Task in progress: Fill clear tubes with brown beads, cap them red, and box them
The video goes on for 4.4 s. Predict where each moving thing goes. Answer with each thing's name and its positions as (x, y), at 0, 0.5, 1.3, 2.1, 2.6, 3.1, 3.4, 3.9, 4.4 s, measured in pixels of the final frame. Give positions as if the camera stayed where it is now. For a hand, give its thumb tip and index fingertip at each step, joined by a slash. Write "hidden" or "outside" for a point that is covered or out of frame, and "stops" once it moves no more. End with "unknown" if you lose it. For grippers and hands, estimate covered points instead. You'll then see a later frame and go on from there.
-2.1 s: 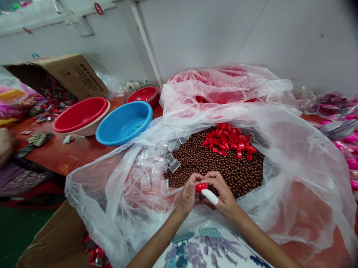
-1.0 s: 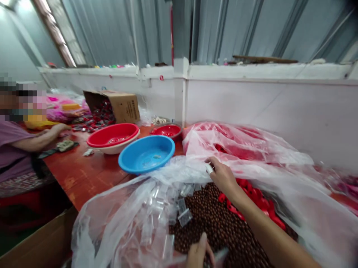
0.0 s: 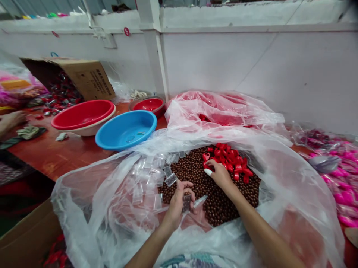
clear plastic tube: (187, 201) (185, 207) (186, 214) (191, 219) (199, 221) (202, 222) (200, 227) (189, 224) (189, 224)
red flip cap: (208, 164) (196, 170) (189, 202) (188, 198) (195, 203) (199, 206) (198, 212) (193, 221) (193, 221)
clear plastic tube: (171, 179) (171, 179) (171, 179) (171, 179) (171, 179) (171, 179) (171, 179) (174, 178) (190, 186)
left hand: (180, 182)/(193, 186) (178, 184)/(192, 189) (177, 193)/(194, 185) (181, 187)/(200, 188) (191, 193)/(206, 195) (196, 198)/(207, 199) (198, 203)/(207, 198) (179, 182)/(178, 174) (194, 189)/(195, 181)
right hand: (208, 169)/(206, 164) (203, 175)/(201, 173) (204, 210)/(189, 202) (201, 220)/(193, 200) (210, 220)/(198, 203) (211, 222)/(202, 200) (202, 228)/(197, 208) (204, 246)/(198, 218) (219, 179)/(210, 170)

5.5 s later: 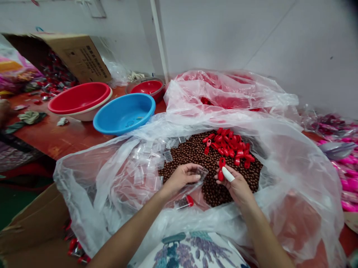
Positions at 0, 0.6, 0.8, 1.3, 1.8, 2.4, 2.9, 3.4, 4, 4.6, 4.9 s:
clear plastic tube: (200, 174) (203, 181) (202, 182) (200, 182) (192, 185) (194, 189) (192, 190) (198, 196) (197, 199) (194, 208) (194, 208)
red flip cap: (222, 169) (208, 174) (206, 176) (203, 174) (198, 176) (202, 180) (200, 180) (200, 185) (201, 188) (198, 203) (198, 203)
clear plastic tube: (159, 182) (159, 182) (159, 182) (159, 182) (159, 182) (159, 182) (159, 182) (159, 182) (159, 182) (171, 177) (178, 175)
left hand: (202, 178)/(204, 168) (203, 188)/(205, 175) (204, 187)/(205, 175) (196, 173)/(205, 173) (190, 170)/(201, 170) (192, 172)/(205, 175) (186, 171)/(201, 170) (197, 177)/(206, 177) (195, 181)/(203, 180) (172, 181)/(174, 169) (179, 176)/(179, 170)
right hand: (224, 170)/(219, 166) (215, 180)/(209, 170) (216, 181)/(206, 173) (202, 192)/(203, 173) (214, 182)/(209, 166) (212, 174)/(208, 171) (216, 185)/(212, 184) (198, 200)/(198, 179) (197, 209)/(197, 186) (207, 151)/(209, 145) (209, 152)/(209, 142)

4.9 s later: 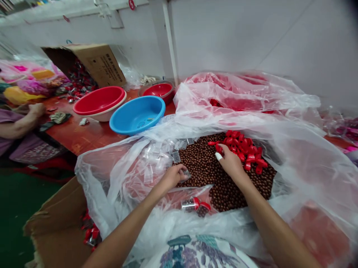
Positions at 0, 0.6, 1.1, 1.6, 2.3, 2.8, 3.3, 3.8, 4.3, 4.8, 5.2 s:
clear plastic tube: (185, 176) (205, 167) (209, 169) (211, 179) (204, 193) (202, 195) (203, 199) (192, 203) stops
red flip cap: (219, 150) (238, 181) (233, 180) (216, 174) (206, 184) (206, 184) (204, 188) (199, 198) stops
clear plastic tube: (176, 156) (176, 156) (176, 156) (176, 156) (176, 156) (176, 156) (176, 156) (175, 155) (186, 161) (203, 163) (203, 168)
red flip cap: hidden hidden hidden hidden hidden hidden hidden hidden (225, 149) (235, 184) (229, 182)
left hand: (187, 177)/(187, 171) (208, 172)/(207, 166) (210, 174)/(212, 166) (211, 184)/(214, 173) (204, 176)/(210, 179) (198, 175)/(209, 174) (203, 182)/(207, 177) (175, 159)/(180, 151) (185, 163)/(185, 162) (207, 165)/(207, 164) (204, 171)/(204, 167)
right hand: (218, 154)/(218, 144) (239, 178)/(236, 170) (233, 179)/(231, 171) (225, 184)/(216, 170) (204, 200)/(204, 180) (211, 195)/(211, 177) (205, 202)/(204, 184) (219, 175)/(211, 169) (223, 153)/(220, 147) (234, 179)/(231, 171) (230, 184)/(227, 174)

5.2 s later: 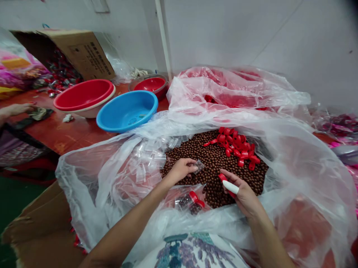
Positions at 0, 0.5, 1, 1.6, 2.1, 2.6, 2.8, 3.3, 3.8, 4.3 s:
clear plastic tube: (197, 166) (202, 179) (203, 183) (197, 195) (196, 196) (197, 197) (195, 200) (200, 203) stops
red flip cap: (223, 179) (216, 174) (210, 177) (201, 184) (201, 182) (198, 185) (198, 189) (207, 198) stops
clear plastic tube: hidden hidden hidden hidden hidden hidden hidden (162, 162) (182, 167) (197, 169)
red flip cap: (210, 142) (210, 142) (210, 142) (210, 142) (210, 142) (210, 142) (210, 142) (209, 143) (224, 166) (231, 186)
left hand: (198, 169)/(198, 164) (201, 184)/(200, 176) (205, 188)/(206, 179) (199, 176)/(206, 180) (194, 175)/(203, 173) (195, 179)/(201, 174) (194, 178)/(203, 178) (162, 167)/(166, 162) (185, 171)/(188, 160) (199, 167)/(197, 164)
right hand: (224, 182)/(221, 171) (217, 180)/(215, 169) (213, 187)/(207, 174) (198, 202)/(198, 180) (210, 187)/(209, 175) (198, 201)/(196, 182) (197, 212)/(195, 188) (216, 152)/(206, 142) (222, 168)/(220, 164) (235, 191)/(229, 182)

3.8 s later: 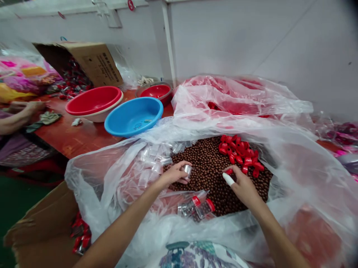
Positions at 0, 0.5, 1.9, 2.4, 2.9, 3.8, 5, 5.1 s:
clear plastic tube: (186, 172) (201, 175) (205, 179) (207, 186) (206, 189) (200, 202) (192, 215) (192, 215)
red flip cap: (229, 172) (235, 193) (227, 178) (213, 180) (213, 182) (203, 188) (195, 203) (195, 203)
left hand: (189, 176)/(192, 166) (203, 173)/(201, 170) (207, 190)/(206, 176) (209, 195)/(208, 183) (211, 197)/(208, 184) (197, 179)/(209, 179) (171, 165)/(173, 163) (175, 168)/(178, 164)
right hand: (226, 174)/(225, 170) (240, 198)/(234, 189) (227, 185)/(226, 173) (221, 191)/(213, 177) (212, 197)/(215, 180) (202, 210)/(204, 185) (235, 164)/(226, 153) (232, 158)/(225, 148)

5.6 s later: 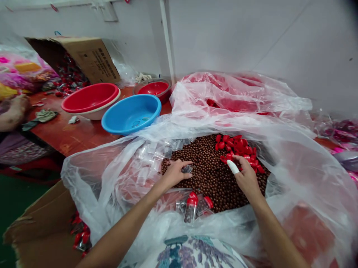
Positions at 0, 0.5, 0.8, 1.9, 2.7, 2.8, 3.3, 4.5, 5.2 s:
clear plastic tube: (187, 169) (191, 175) (203, 177) (214, 179) (206, 184) (206, 184) (206, 188) (206, 188) (196, 200)
red flip cap: (230, 159) (229, 185) (227, 187) (235, 196) (220, 180) (222, 181) (215, 181) (211, 182) (206, 191)
left hand: (191, 176)/(192, 165) (196, 173)/(191, 172) (207, 175)/(203, 175) (212, 185)/(214, 177) (206, 192)/(207, 180) (205, 192)/(207, 180) (203, 196)/(207, 185) (206, 196)/(208, 182) (197, 181)/(205, 180)
right hand: (230, 163)/(231, 156) (232, 190)/(231, 183) (232, 194)/(228, 185) (233, 197)/(236, 197) (221, 186)/(219, 173) (221, 186)/(219, 174) (217, 188)/(213, 176) (215, 195)/(212, 178) (211, 197)/(210, 188)

